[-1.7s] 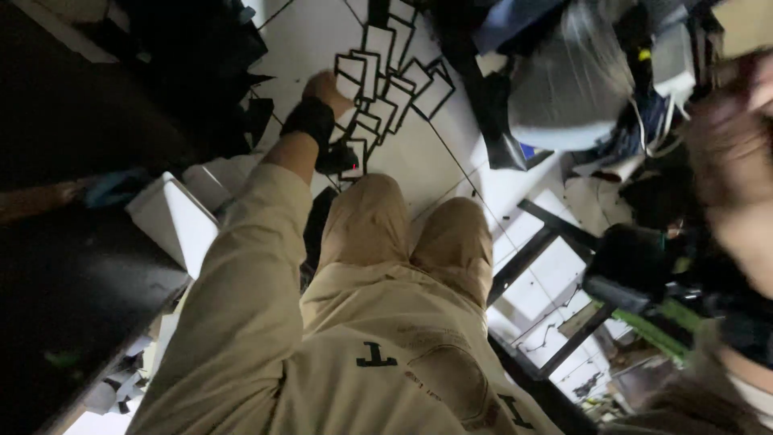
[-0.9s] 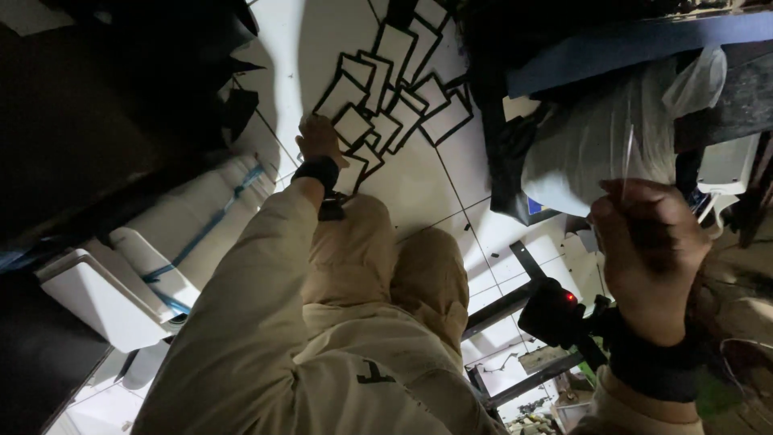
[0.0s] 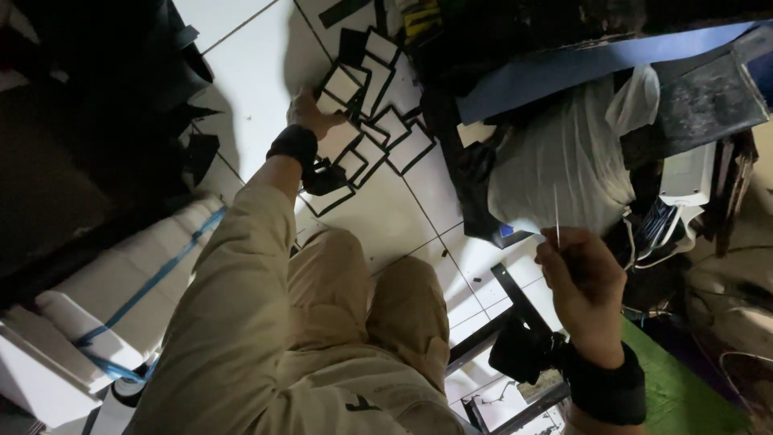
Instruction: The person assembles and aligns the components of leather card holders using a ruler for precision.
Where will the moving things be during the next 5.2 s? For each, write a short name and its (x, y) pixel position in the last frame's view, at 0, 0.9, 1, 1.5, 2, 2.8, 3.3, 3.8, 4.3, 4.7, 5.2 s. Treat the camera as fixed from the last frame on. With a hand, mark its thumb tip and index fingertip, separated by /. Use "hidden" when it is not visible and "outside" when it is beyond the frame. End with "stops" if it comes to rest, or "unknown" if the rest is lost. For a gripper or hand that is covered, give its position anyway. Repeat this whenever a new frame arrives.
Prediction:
bunch of black-edged white card holder panels: (366, 118) (385, 125) (383, 134) (374, 156) (386, 168) (401, 188) (405, 192) (397, 193) (286, 290) outside outside
steel ruler: (557, 221) (540, 234) (542, 233) (552, 229) (533, 248) (522, 263) (523, 267) (514, 270) (510, 301) outside outside
left hand: (344, 119)/(309, 87) (382, 107)/(352, 76) (380, 106)/(353, 71) (356, 182)/(335, 144) (379, 186)/(358, 152) (407, 194)/(395, 158) (406, 200)/(394, 169) (400, 204)/(391, 162) (290, 255)/(270, 222) (302, 317)/(290, 268) (593, 264)/(612, 196)
right hand: (542, 251)/(547, 237) (527, 263)/(530, 247) (531, 260)/(534, 247) (539, 250)/(541, 235) (523, 267)/(528, 254) (515, 289)/(517, 276) (516, 289)/(519, 277) (508, 292)/(510, 279) (503, 346)/(509, 333) outside outside

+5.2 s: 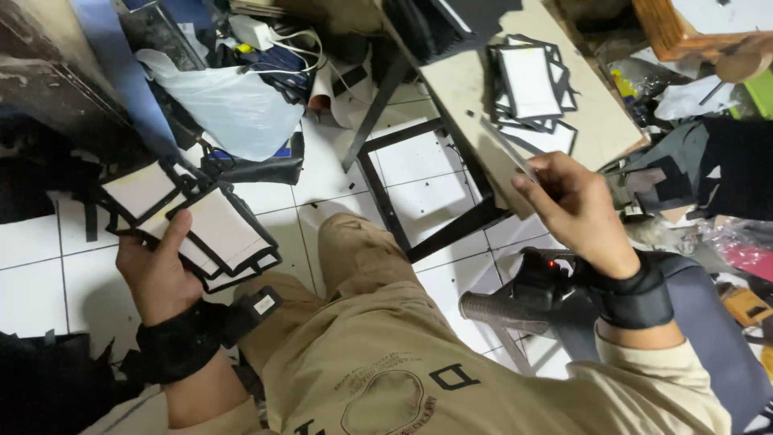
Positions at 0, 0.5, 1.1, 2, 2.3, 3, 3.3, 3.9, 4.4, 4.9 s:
bunch of black-edged white card holder panels: (193, 220) (172, 31) outside outside outside outside outside stops
steel ruler: (511, 153) (418, 105) (426, 30) outside outside outside outside outside outside hidden
left hand: (184, 215)/(154, 197) (180, 59)/(157, 43) outside outside outside outside outside outside outside unknown
right hand: (521, 183)/(523, 173) (422, 137)/(433, 128) (434, 40)/(443, 30) outside outside outside outside outside outside unknown

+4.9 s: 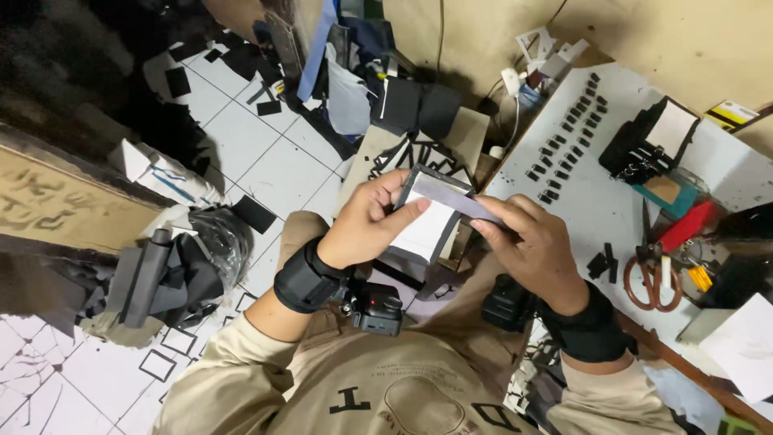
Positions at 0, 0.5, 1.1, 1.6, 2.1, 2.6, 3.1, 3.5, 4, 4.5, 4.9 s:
steel ruler: (459, 202) (439, 189) (432, 170) (438, 166) (460, 159) (464, 201) (461, 248) (468, 267) (462, 260) (462, 252) (456, 247)
single black-edged white card holder panel: (428, 217) (414, 202) (414, 174) (415, 172) (442, 165) (445, 205) (435, 256) (437, 270) (434, 266) (435, 260) (430, 257)
left hand: (426, 206)/(434, 187) (413, 190)/(421, 173) (413, 167)/(417, 151) (412, 162)/(420, 146) (437, 155)/(444, 139) (441, 195)/(450, 177) (435, 243)/(442, 233) (433, 257)/(448, 241) (430, 252)/(442, 237) (430, 245)/(442, 235) (428, 248)/(436, 236)
right hand: (476, 224)/(480, 197) (455, 212)/(463, 186) (453, 197)/(463, 176) (456, 190)/(465, 168) (473, 185)/(484, 165) (473, 228)/(487, 209) (476, 274)/(486, 247) (481, 291)/(489, 266) (477, 285)/(485, 258) (476, 275)/(484, 249) (469, 269)/(478, 243)

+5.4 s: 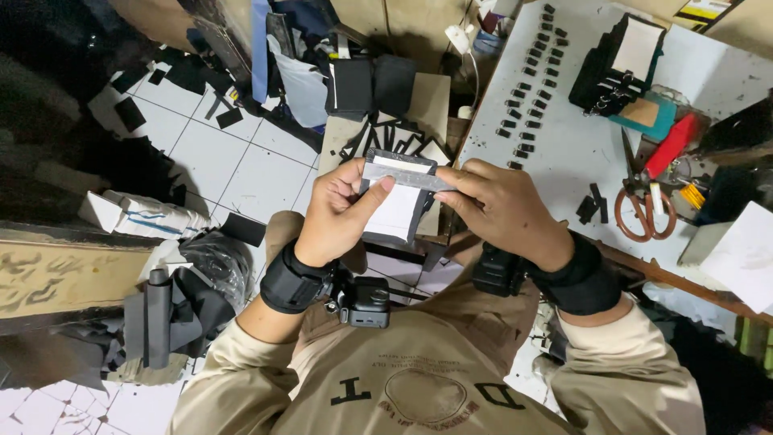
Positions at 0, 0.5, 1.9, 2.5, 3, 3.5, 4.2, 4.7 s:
steel ruler: (417, 180) (413, 182) (405, 176) (403, 182) stops
single black-edged white card holder panel: (394, 197) (393, 199) (371, 197) (375, 201) stops
small black tab with metal ring: hidden hidden (523, 170) (391, 151) (374, 166) stops
left hand: (388, 184)/(396, 174) (391, 187)/(397, 180) (362, 183)/(369, 174) (366, 188)/(372, 178) (369, 189)/(376, 178) stops
right hand: (440, 198)/(439, 173) (437, 202)/(436, 174) (523, 174)/(522, 164) (402, 153)/(394, 149) (385, 159)/(380, 157) stops

